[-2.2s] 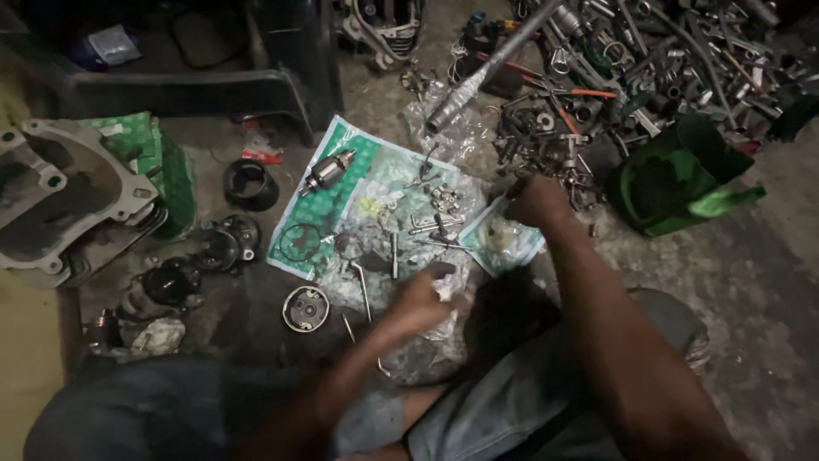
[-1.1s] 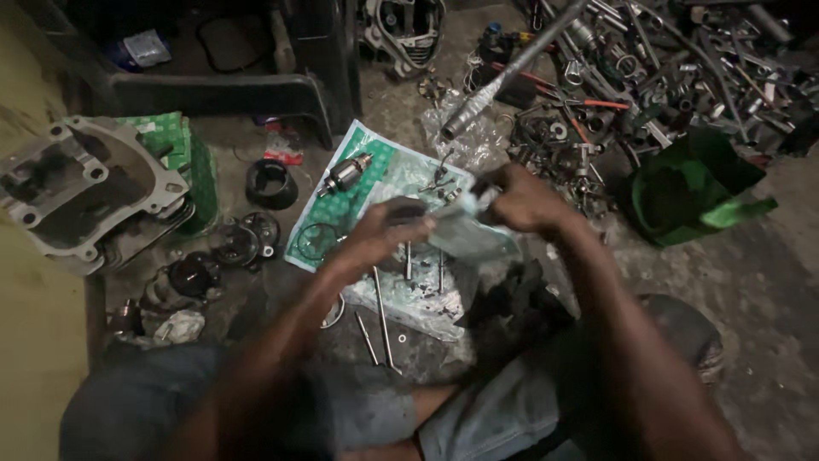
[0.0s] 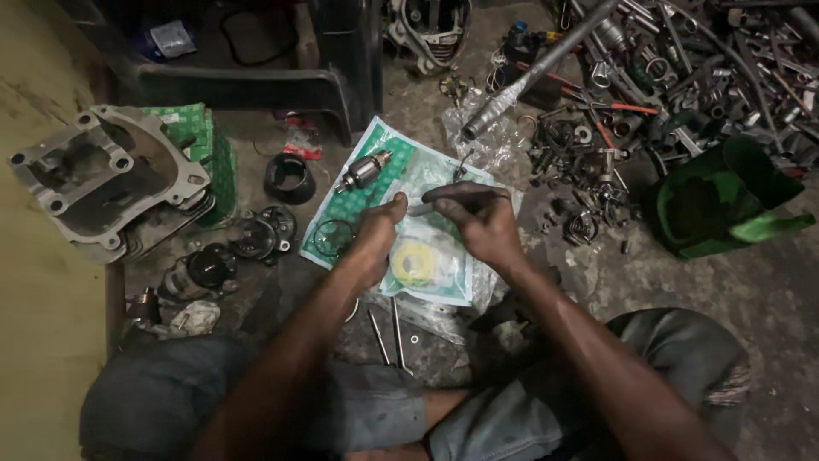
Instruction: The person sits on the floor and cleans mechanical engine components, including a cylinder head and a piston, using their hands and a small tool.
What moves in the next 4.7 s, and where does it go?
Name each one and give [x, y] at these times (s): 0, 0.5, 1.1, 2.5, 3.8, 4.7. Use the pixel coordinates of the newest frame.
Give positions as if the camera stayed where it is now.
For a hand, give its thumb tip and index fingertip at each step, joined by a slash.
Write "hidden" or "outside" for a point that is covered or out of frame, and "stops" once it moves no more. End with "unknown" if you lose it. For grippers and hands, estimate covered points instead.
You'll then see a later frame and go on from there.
small green and white parts packet: [431, 260] [415, 238] [412, 230] [430, 232] [454, 249] [388, 230]
flat metal blade: [458, 201] [488, 179] [492, 197] [544, 262] stops
round yellow notched plate: [413, 262] [406, 253] [405, 245] hidden hidden hidden
left hand: [402, 195]/[417, 207] [381, 184]/[390, 217] [383, 173]/[387, 173] [431, 221]/[430, 217] [423, 266]/[406, 218] [389, 201]/[384, 198]
right hand: [438, 204]/[432, 197] [480, 182]/[488, 175] [493, 201]/[481, 193] [446, 214]/[438, 201] [449, 227]/[435, 215] [464, 231]/[471, 221]

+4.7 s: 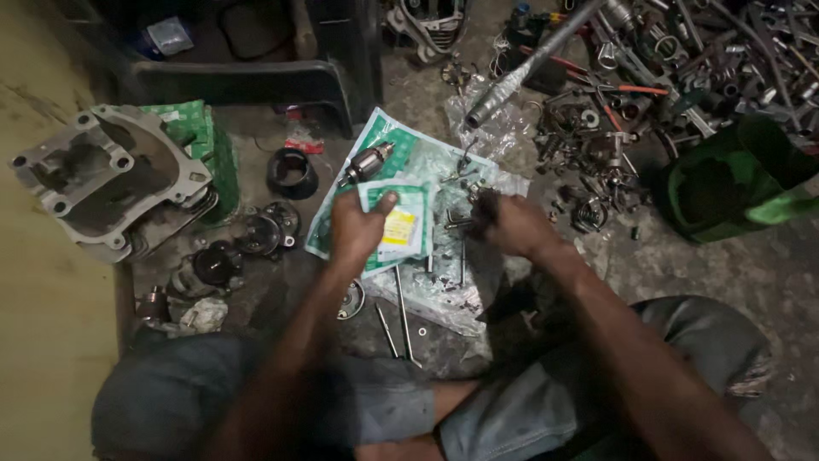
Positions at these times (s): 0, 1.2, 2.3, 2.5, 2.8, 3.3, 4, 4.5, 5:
small green and white parts packet: [394, 227] [412, 231] [414, 274] [404, 270] [388, 228] [412, 218] [413, 192] [454, 75] [454, 75]
translucent white plastic wrapper: hidden hidden hidden hidden hidden hidden [490, 239] [442, 223] [437, 204]
round yellow notched plate: hidden hidden hidden hidden hidden hidden [481, 238] [429, 219] hidden
left hand: [394, 198]/[389, 195] [412, 198]/[408, 196] [406, 215]/[400, 224] [394, 215]/[390, 223] [365, 193]/[362, 197] [399, 182]/[400, 184] [392, 176]/[382, 164] [445, 211]/[446, 203] [425, 215]/[412, 199]
right hand: [471, 227]/[479, 217] [433, 221]/[432, 197] [411, 257]/[415, 244] [408, 261]/[408, 250] [411, 271]/[411, 263] [435, 232]/[459, 255] [487, 219]/[475, 215] [456, 217]/[454, 199] [461, 183]/[469, 200]

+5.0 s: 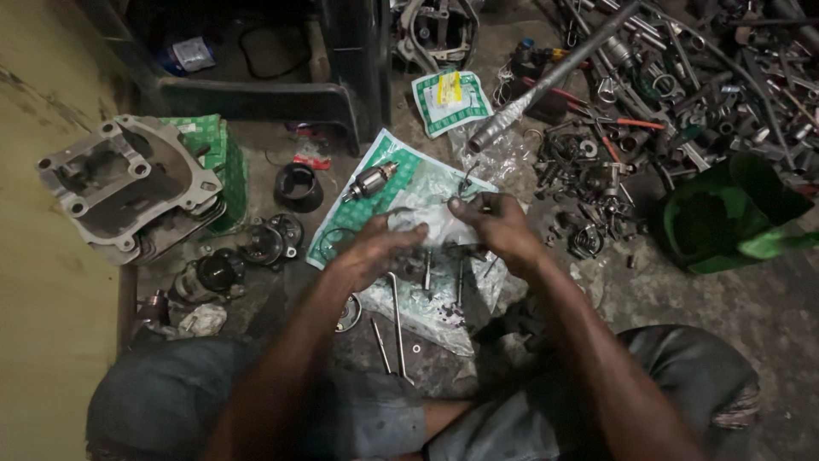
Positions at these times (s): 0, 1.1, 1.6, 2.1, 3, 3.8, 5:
translucent white plastic wrapper: [433, 222] [393, 216] [400, 237] [424, 234] [410, 235] [412, 228] [420, 240]
left hand: [420, 232]/[409, 216] [393, 213]/[387, 204] [408, 217]/[395, 217] [429, 230]/[416, 237] [404, 211]/[393, 204] [409, 224]/[396, 209] [412, 238]/[388, 174]
right hand: [456, 201]/[463, 218] [501, 262]/[496, 253] [448, 230]/[453, 233] [431, 239]/[441, 223] [483, 253]/[481, 232] [413, 273]/[413, 268] [437, 237]/[434, 228]

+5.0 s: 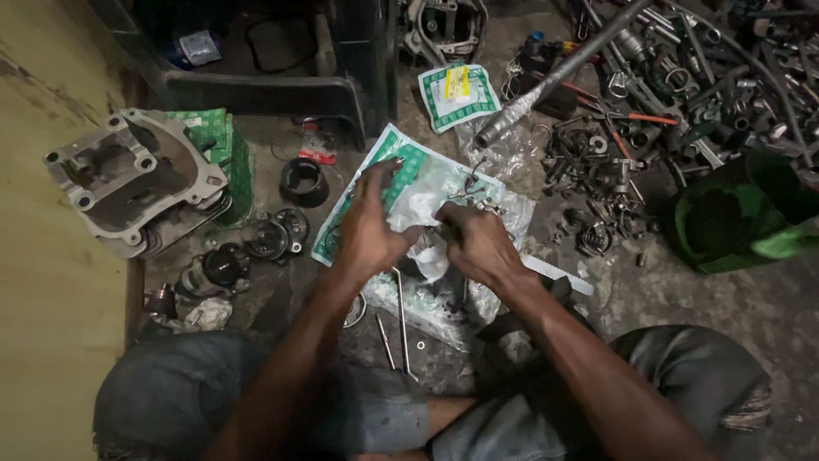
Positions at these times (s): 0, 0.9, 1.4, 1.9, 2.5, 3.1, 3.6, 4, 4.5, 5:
translucent white plastic wrapper: [425, 233] [434, 251] [434, 253] [439, 257] [438, 244] [443, 254] [433, 240] [435, 262] [421, 253] [420, 236]
round yellow notched plate: hidden hidden hidden hidden hidden hidden [438, 234] [424, 234] [405, 234] [412, 227]
left hand: [417, 231]/[393, 166] [418, 243]/[418, 228] [416, 239]/[416, 225] [423, 247]/[414, 233] [415, 233]/[415, 209] [420, 251]/[412, 227] [423, 219]/[415, 212] [387, 199]/[428, 238] [376, 193]/[418, 197] [373, 189]/[410, 181]
right hand: [442, 231]/[439, 222] [442, 236]/[443, 218] [454, 239]/[439, 223] [450, 234]/[439, 226] [467, 227]/[449, 214] [460, 218]/[448, 215] [452, 205]/[454, 211] [421, 217]/[420, 214] [441, 210]/[433, 197] [447, 213]/[447, 200]

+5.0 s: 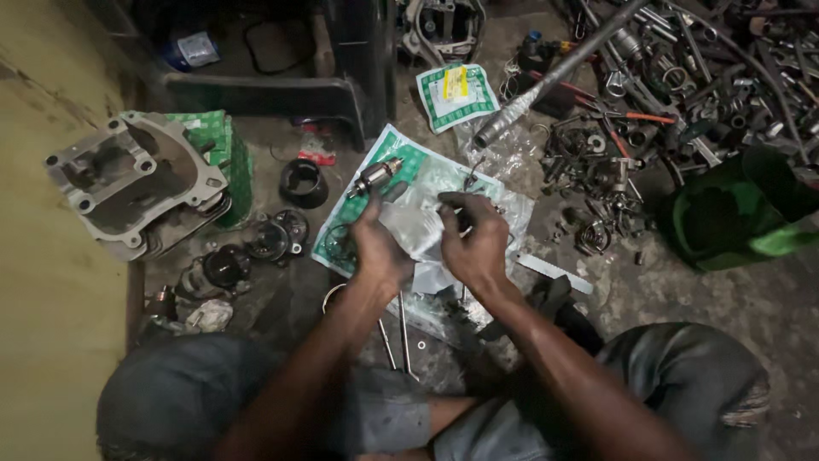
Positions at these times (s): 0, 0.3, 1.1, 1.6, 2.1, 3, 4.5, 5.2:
translucent white plastic wrapper: [420, 237] [417, 242] [453, 226] [450, 217] [404, 205] [376, 203] [364, 187] [364, 187]
round yellow notched plate: [412, 228] [409, 229] hidden hidden [459, 232] [491, 211] [431, 193] [382, 203]
left hand: [373, 190]/[409, 182] [366, 199]/[403, 191] [444, 208]/[466, 189] [421, 189]/[439, 159] [344, 180]/[391, 164] [336, 185]/[361, 172] [415, 261]/[415, 223] [372, 210]/[369, 201]
right hand: [446, 214]/[447, 202] [443, 227]/[439, 206] [466, 208]/[446, 203] [463, 213]/[434, 205] [463, 203]/[445, 200] [495, 189]/[476, 179] [433, 173]/[417, 173] [396, 188]/[392, 196]

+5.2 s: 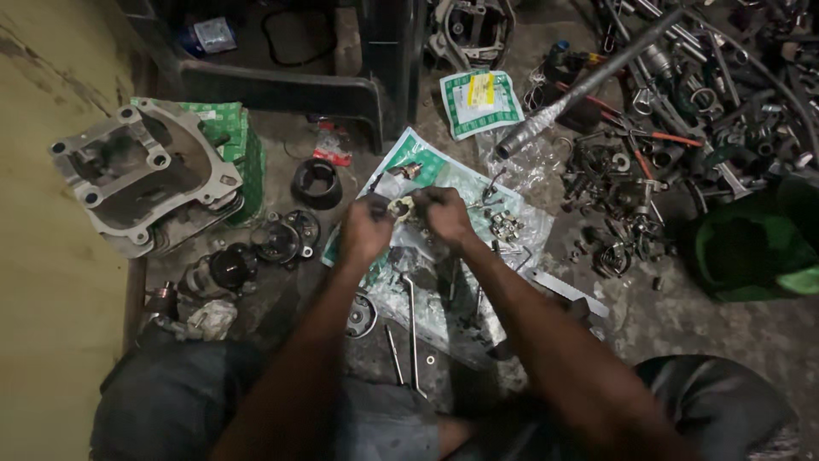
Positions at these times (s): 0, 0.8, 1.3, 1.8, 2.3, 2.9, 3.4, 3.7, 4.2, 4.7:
round yellow notched plate: [401, 209] [402, 218] hidden hidden hidden hidden hidden hidden hidden [372, 228]
tiny clear bag of metal parts: hidden [424, 225] [420, 228] [435, 228] [426, 225] [427, 228] [421, 233] [424, 240] [419, 228] [458, 243]
left hand: [390, 216]/[387, 206] [391, 223]/[384, 215] [400, 221]/[393, 212] [414, 234]/[413, 222] [401, 222]/[403, 208] [404, 237]/[407, 225] [405, 239]/[412, 222] [401, 239]/[407, 226] [397, 204]/[395, 201] [453, 241]/[459, 229]
right hand: [417, 195]/[412, 203] [434, 227]/[426, 209] [441, 213]/[441, 205] [450, 221]/[453, 213] [446, 223]/[449, 216] [440, 216]/[441, 209] [431, 231]/[423, 220] [431, 230]/[431, 226] [433, 217]/[428, 209] [464, 241]/[464, 247]

